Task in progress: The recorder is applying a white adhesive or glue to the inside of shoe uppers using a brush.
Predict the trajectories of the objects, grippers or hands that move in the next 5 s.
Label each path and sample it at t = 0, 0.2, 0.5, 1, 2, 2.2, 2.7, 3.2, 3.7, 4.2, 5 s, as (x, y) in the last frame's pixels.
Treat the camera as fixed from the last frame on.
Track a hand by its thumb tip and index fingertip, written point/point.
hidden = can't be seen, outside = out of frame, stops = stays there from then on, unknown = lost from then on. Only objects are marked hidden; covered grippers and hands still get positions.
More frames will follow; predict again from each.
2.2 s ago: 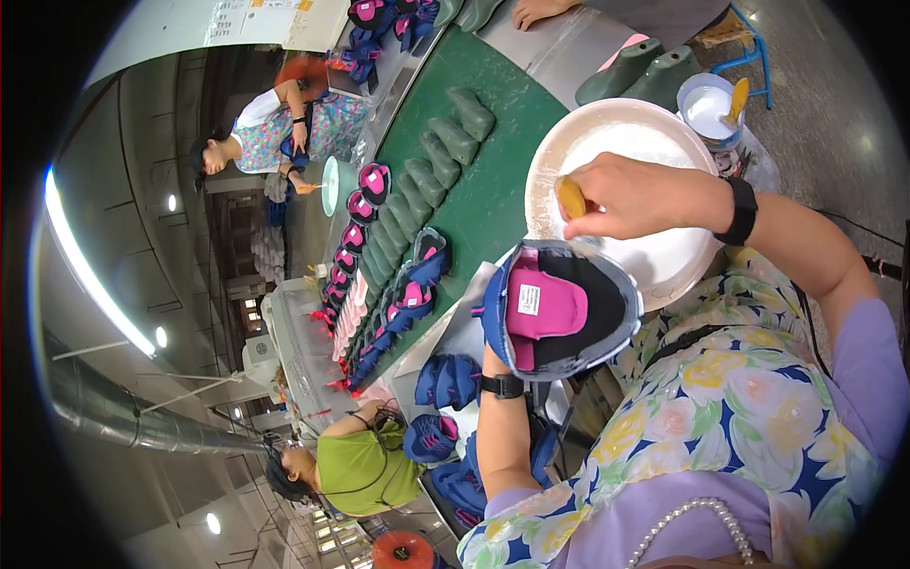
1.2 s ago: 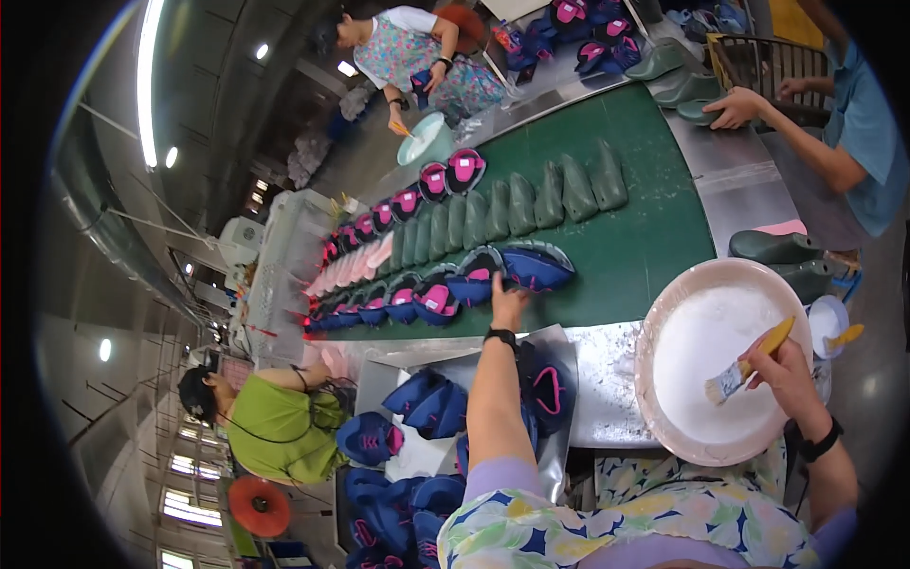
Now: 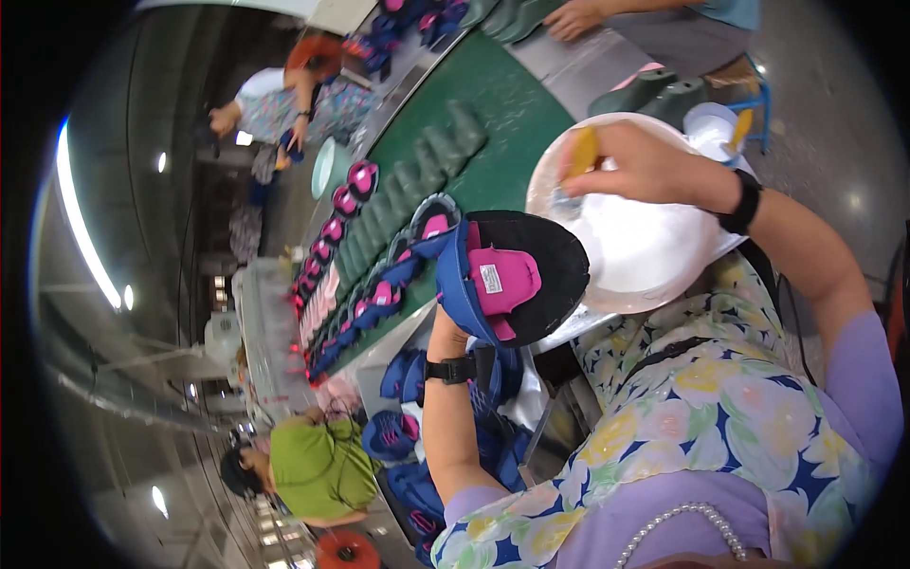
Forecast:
yellow-handled glue brush: (576, 168) (596, 159) (603, 194) (609, 199) (580, 199) (595, 222) (584, 266) (649, 188) (643, 194) (624, 234) (582, 265)
navy and pink shoe upper: (509, 277) (522, 259) (521, 234) (554, 277) (576, 288) (559, 284) (501, 246) (452, 225) (434, 232) stops
navy and pink shoe upper: hidden hidden hidden hidden hidden hidden hidden (496, 371) (496, 371) (500, 376) (393, 364)
left hand: (457, 285)/(450, 265) (475, 267)/(466, 244) (484, 256)/(467, 232) (493, 253)/(504, 234) (504, 285)/(519, 256) (498, 290)/(499, 259) (472, 266)/(444, 242) (455, 246)/(453, 236) (464, 293)/(460, 274) (488, 409)/(474, 388) (371, 375)/(368, 359)
right hand: (580, 191)/(579, 176) (588, 183)/(596, 164) (586, 205)/(606, 204) (601, 224)/(602, 201) (582, 220)/(582, 202) (596, 245)/(595, 226) (586, 283)/(587, 266) (646, 181)/(645, 181) (644, 198)/(639, 188) (622, 246)/(623, 234) (592, 276)/(592, 262)

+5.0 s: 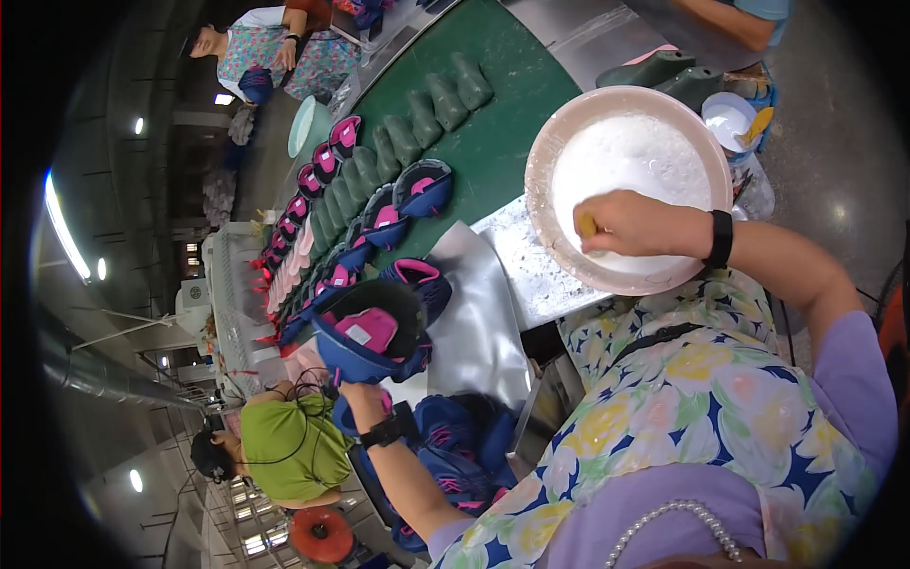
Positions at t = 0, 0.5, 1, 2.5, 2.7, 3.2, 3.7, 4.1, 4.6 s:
yellow-handled glue brush: (587, 228) (594, 144) (614, 153) (607, 176) (638, 165) (636, 187) (619, 173) (608, 144) (645, 173)
navy and pink shoe upper: (370, 330) (525, 248) (501, 188) (555, 255) (532, 251) (514, 233) (471, 213) (444, 201) (417, 190)
left hand: (345, 343)/(342, 326) (422, 237)/(412, 216) (463, 216)/(447, 193) (499, 225)/(520, 207) (483, 228)/(504, 210) (478, 222)/(500, 207) unknown
right hand: (598, 240)/(598, 225) (593, 161)/(592, 149) (596, 156)/(608, 166) (607, 199)/(610, 181) (629, 183)/(632, 171) (628, 208)/(631, 196) (617, 194)/(618, 178) (605, 164)/(611, 149) (649, 177)/(649, 165)

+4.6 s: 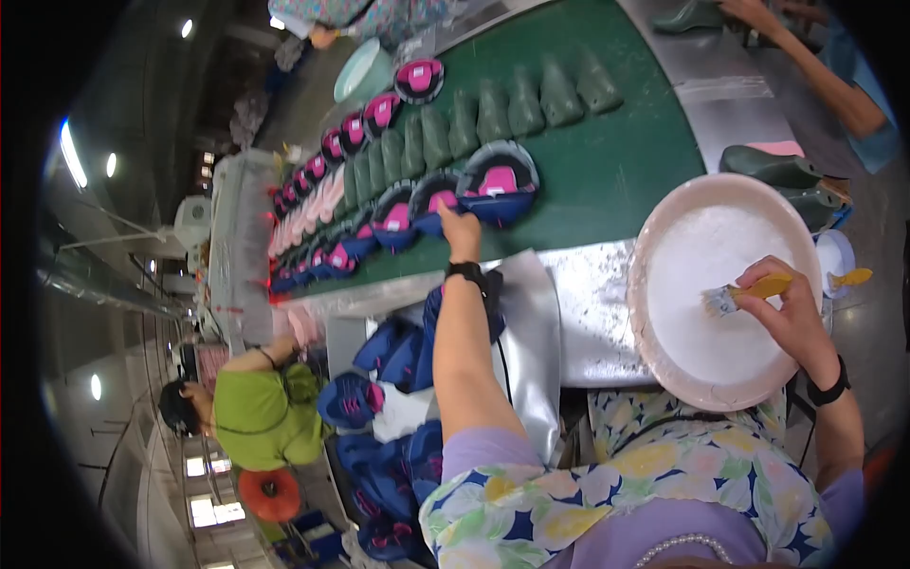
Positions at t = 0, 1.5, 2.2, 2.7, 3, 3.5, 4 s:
yellow-handled glue brush: (746, 292) (760, 270) (670, 356) (726, 317) (741, 292) (763, 296) (729, 361)
navy and pink shoe upper: (458, 307) (622, 260) (642, 338) (675, 339) (630, 327) (607, 315) (554, 246)
left hand: (479, 206)/(459, 187) (572, 272)/(554, 232) (623, 286)/(644, 283) (667, 301)/(700, 308) (602, 282)/(630, 278) (549, 286)/(570, 273) (524, 255)/(535, 242)
right hand: (749, 298)/(754, 285) (754, 266)/(762, 263) (693, 342)/(680, 328) (714, 335)/(728, 313) (737, 302)/(742, 286) (740, 324)/(752, 305) (721, 373)/(731, 355)

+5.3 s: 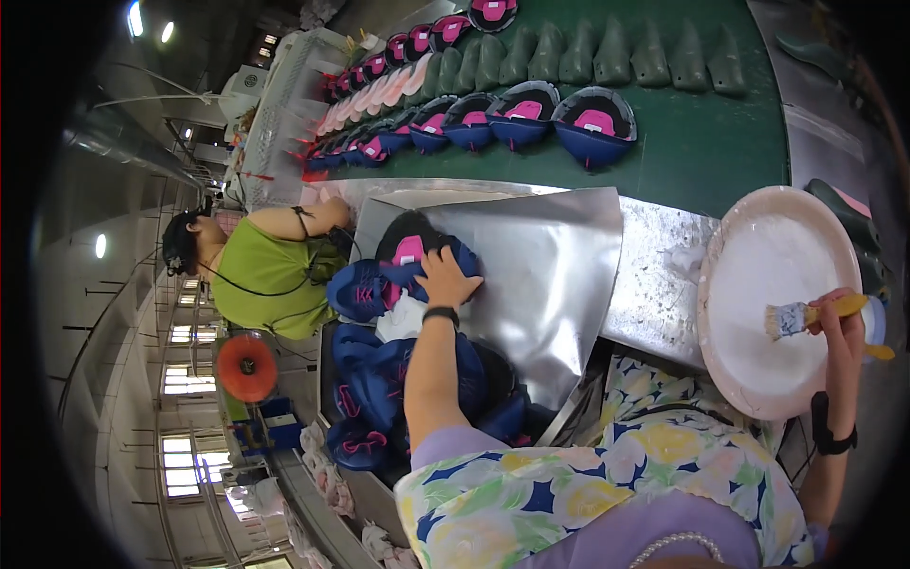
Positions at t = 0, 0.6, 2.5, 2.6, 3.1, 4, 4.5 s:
yellow-handled glue brush: (815, 313) (797, 342) (802, 305) (819, 308) (789, 354) (826, 322) (792, 339)
navy and pink shoe upper: (431, 259) (527, 278) hidden (885, 420) (836, 449) (832, 425) (785, 287)
left hand: (480, 275)/(447, 241) (499, 294)/(496, 270) (712, 230)/(701, 170) (687, 211)/(681, 163) (688, 273)/(700, 254) (641, 261)/(652, 224) (608, 202)/(601, 170)
right hand: (829, 303)/(825, 301) (811, 332)/(809, 325) (801, 296)/(796, 297) (817, 305)/(815, 300) (778, 364)/(796, 347) (814, 338)/(822, 324) (787, 352)/(793, 338)

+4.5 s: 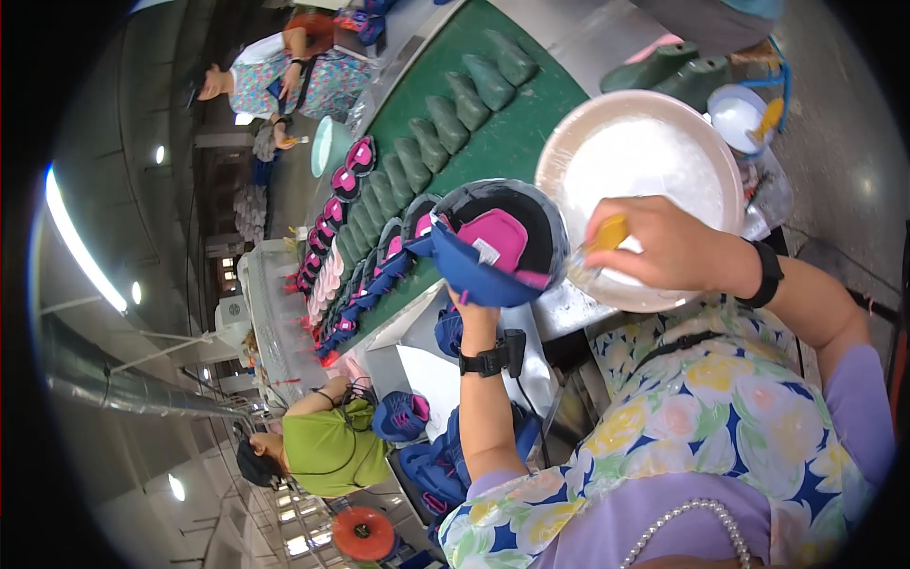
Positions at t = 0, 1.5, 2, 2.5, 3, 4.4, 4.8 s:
yellow-handled glue brush: (600, 245) (625, 179) (618, 168) (617, 194) (579, 245) (620, 220) (661, 205)
navy and pink shoe upper: (498, 243) (439, 213) stops
navy and pink shoe upper: (451, 330) (447, 342) (529, 237) (516, 238) (595, 283) (503, 216) (448, 185)
left hand: (475, 261)/(457, 244) (392, 327)/(403, 305) (467, 238)/(450, 214) (461, 245)/(446, 222) (555, 273)/(548, 244) (482, 245)/(464, 226) (479, 207)/(464, 197)
right hand: (601, 258)/(606, 241) (622, 198)/(626, 186) (605, 176)/(625, 163) (613, 203)/(621, 190) (580, 264)/(582, 245) (619, 235)/(624, 218) (659, 205)/(665, 196)

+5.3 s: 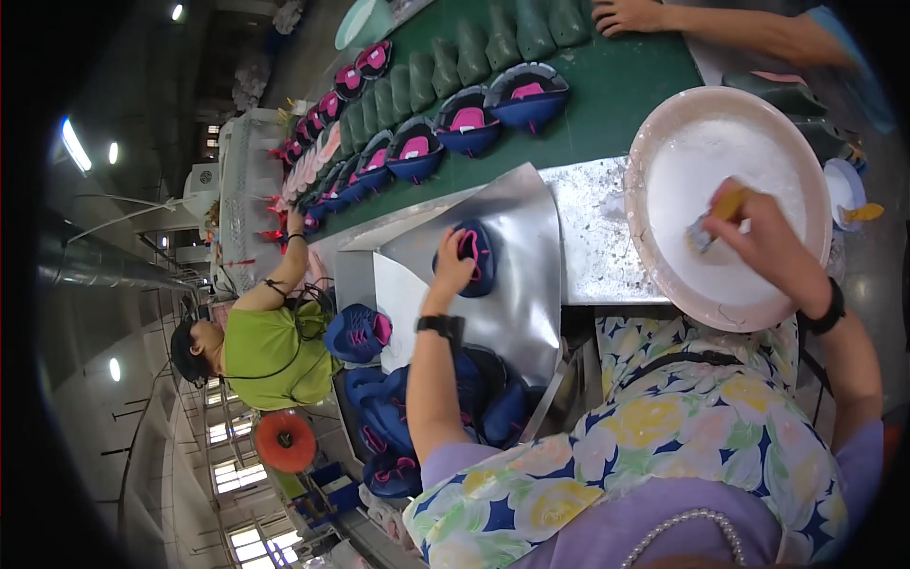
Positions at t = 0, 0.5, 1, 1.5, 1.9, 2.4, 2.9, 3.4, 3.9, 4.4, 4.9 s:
yellow-handled glue brush: (717, 218) (770, 179) (763, 166) (752, 202) (765, 245) (733, 197) (755, 204) (799, 229) (792, 224) (775, 252) (767, 307)
navy and pink shoe upper: (469, 257) (497, 246) (601, 195) (589, 167) (629, 268) (639, 246) (653, 246) (550, 117) (563, 98) stops
left hand: (460, 251)/(457, 222) (445, 212)/(455, 189) (560, 172)/(568, 146) (570, 156)/(582, 134) (596, 204)/(611, 181) (609, 208)/(630, 187) (580, 206)/(601, 171) (529, 125)/(527, 113) (538, 129)/(511, 118) (664, 218)/(672, 197) (729, 314)/(741, 300)
right hand: (717, 225)/(723, 214) (755, 196)/(765, 185) (750, 172)/(763, 164) (747, 198)/(740, 198) (748, 265)/(760, 241) (723, 221)/(729, 198) (744, 226)/(755, 208) (795, 236)/(801, 230) (797, 226)/(797, 190) (768, 275)/(778, 214) (735, 322)/(758, 293)

